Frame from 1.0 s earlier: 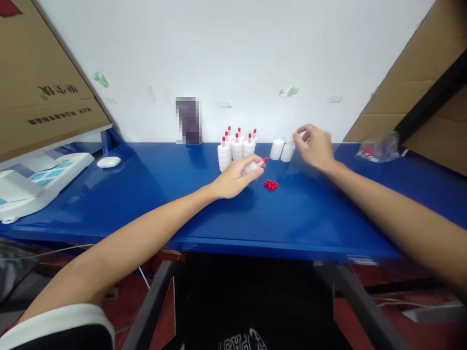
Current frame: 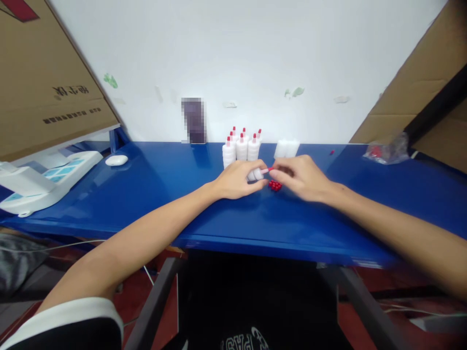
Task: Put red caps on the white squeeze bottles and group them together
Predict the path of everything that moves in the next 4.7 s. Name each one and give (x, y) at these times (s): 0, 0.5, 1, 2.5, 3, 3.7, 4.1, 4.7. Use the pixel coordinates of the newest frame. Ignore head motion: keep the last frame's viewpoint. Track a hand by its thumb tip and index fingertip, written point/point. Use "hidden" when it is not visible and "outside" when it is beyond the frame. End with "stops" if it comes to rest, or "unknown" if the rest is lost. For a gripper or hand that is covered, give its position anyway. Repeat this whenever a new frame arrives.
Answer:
stack of white nozzle lids: (254, 175) (255, 180) (254, 160) (260, 172) (259, 172) (257, 170) (260, 169) (261, 172)
white nozzle lid: hidden hidden (261, 156) (268, 171) (268, 170) (282, 158) (285, 159) (282, 155)
left hand: (265, 182)/(266, 175) (265, 186)/(265, 185) (269, 162)/(266, 161) (269, 176)/(268, 170) (270, 177)/(269, 169) (271, 171)/(274, 155) (267, 171)/(270, 168) (273, 176)/(275, 171)
right hand: (269, 172)/(280, 179) (269, 178)/(280, 187) (277, 170)/(287, 173) (278, 178)/(281, 179) (281, 178)/(280, 181) (286, 155)/(291, 166) (287, 159)/(290, 166) (287, 162)/(281, 161)

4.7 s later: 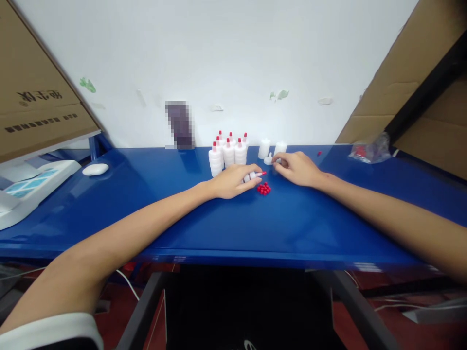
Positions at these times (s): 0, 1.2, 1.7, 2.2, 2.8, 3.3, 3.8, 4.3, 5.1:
right hand: (276, 165)/(271, 164) (272, 169)/(266, 151) (270, 163)/(266, 140) (278, 161)/(271, 154) (269, 164)/(264, 163) (261, 173)/(264, 175) (259, 173)/(265, 179) (270, 180)/(275, 179) (274, 175)/(269, 177)

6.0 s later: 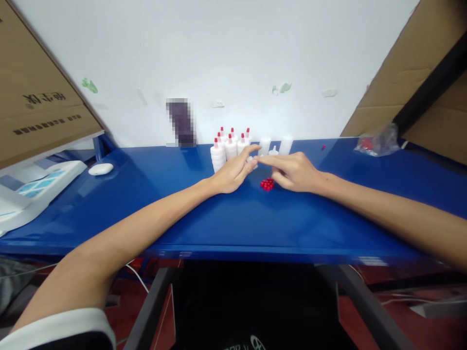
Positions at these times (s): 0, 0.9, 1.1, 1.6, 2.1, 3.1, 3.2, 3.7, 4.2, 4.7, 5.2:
stack of white nozzle lids: (247, 166) (249, 166) (249, 166) (250, 168) (251, 169) (252, 176) stops
white nozzle lid: (253, 160) (273, 150) stops
small red cap: hidden (258, 162) (257, 163) (259, 162) (260, 164) (263, 171) (262, 172) (266, 174) (270, 175) (273, 176) hidden
left hand: (258, 161)/(261, 148) (258, 163)/(262, 161) (259, 164)/(262, 161) (260, 170)/(262, 163) (259, 173)/(262, 167) (258, 180)/(260, 171) (258, 181)/(258, 173) (255, 177)/(263, 175) (258, 178)/(262, 176) (258, 178)/(261, 178) (258, 177)/(264, 172)
right hand: (275, 170)/(254, 163) (278, 158)/(274, 140) (277, 160)/(271, 143) (277, 159)/(271, 156) (270, 165)/(265, 166) (260, 177)/(263, 172) (260, 177)/(262, 174) (270, 162)/(281, 171) (269, 171)/(278, 175) (272, 171)/(279, 178) (270, 167)/(273, 175)

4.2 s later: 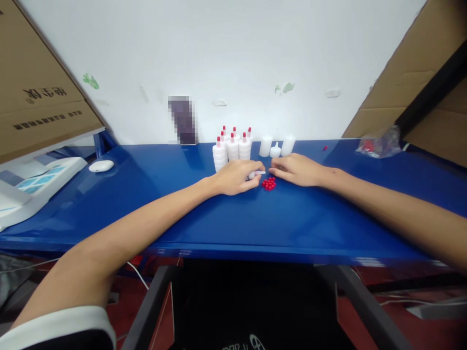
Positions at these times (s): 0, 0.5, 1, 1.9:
white nozzle lid: (258, 173) (258, 173) (258, 172) (271, 143)
left hand: (259, 178)/(263, 176) (259, 177)/(262, 178) (259, 177)/(265, 172) (261, 167)/(263, 143)
right hand: (270, 171)/(279, 175) (273, 171)/(280, 177) (271, 167)/(275, 175) (282, 151)/(274, 138)

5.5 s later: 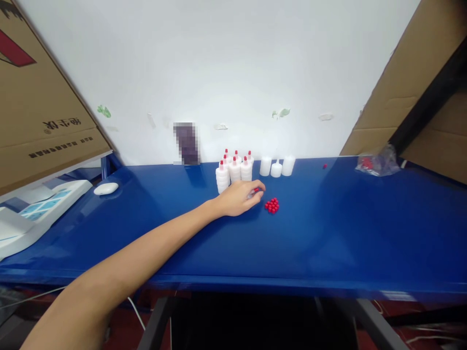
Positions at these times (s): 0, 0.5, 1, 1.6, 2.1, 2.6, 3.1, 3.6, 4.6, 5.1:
small red cap: (258, 190) (257, 187) (257, 183) hidden hidden hidden (279, 193) (276, 197) hidden hidden
left hand: (262, 194)/(265, 193) (253, 197)/(260, 184) (257, 194)/(258, 181) (259, 195)/(264, 196) (260, 197)/(262, 198) (260, 199)/(262, 198) (260, 199)/(263, 198) (261, 199)/(263, 198) (264, 189)/(266, 188) (264, 185)/(262, 169)

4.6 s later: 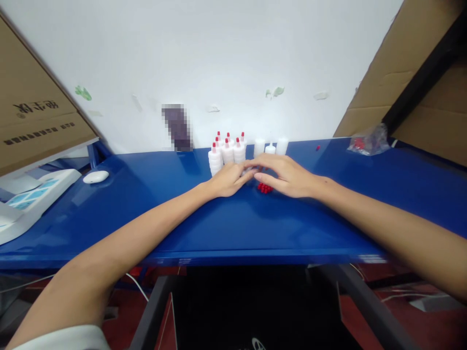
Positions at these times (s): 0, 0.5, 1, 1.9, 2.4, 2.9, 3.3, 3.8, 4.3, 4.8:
stack of white nozzle lids: (246, 172) (243, 169) (243, 173) (246, 174) (247, 173) (249, 170) (251, 177) (252, 179) stops
white nozzle lid: (252, 170) (249, 169) (279, 148) (271, 150) (271, 146) stops
small red cap: hidden hidden hidden (256, 170) (256, 169) (261, 171) (265, 173) (268, 176) (267, 178) (267, 180)
left hand: (256, 170)/(259, 170) (255, 167)/(255, 152) (244, 174)/(244, 182) (254, 173)/(260, 167) (257, 177)/(257, 171) (252, 177)/(258, 178) (252, 178)/(258, 180) (253, 179)/(265, 178) stops
right hand: (255, 177)/(244, 169) (256, 174)/(244, 167) (276, 152)/(274, 136) (270, 154)/(270, 149) (254, 172)/(263, 179) (258, 170)/(268, 181) (266, 168)/(277, 172) (270, 176)/(272, 176) (271, 177)/(269, 178) (270, 179)/(270, 182)

